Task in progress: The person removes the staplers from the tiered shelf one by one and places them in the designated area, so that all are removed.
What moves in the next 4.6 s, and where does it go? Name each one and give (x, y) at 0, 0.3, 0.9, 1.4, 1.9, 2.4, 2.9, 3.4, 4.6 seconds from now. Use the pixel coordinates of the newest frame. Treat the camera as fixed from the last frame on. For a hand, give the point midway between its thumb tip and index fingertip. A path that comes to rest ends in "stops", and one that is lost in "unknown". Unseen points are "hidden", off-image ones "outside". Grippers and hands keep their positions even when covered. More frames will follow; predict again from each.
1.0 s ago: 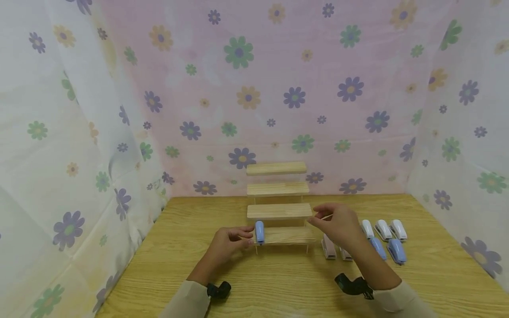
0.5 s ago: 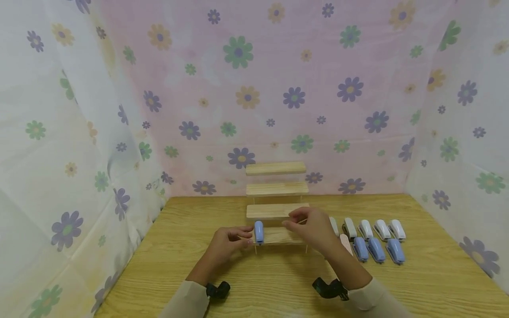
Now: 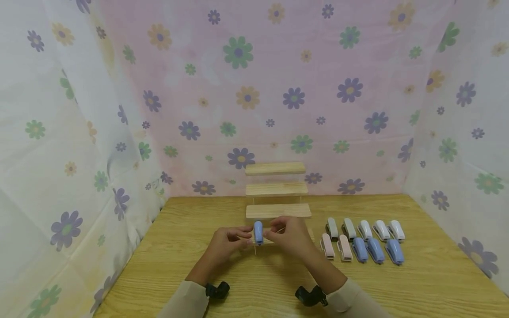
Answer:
light blue mini stapler: (258, 232) (258, 232) (258, 231) (260, 230) (263, 231) (275, 229) (295, 231) (318, 230) (393, 240)
right hand: (270, 230) (265, 231) (262, 234) (264, 235) (267, 235) (278, 233) (301, 234) (324, 235) (401, 242)

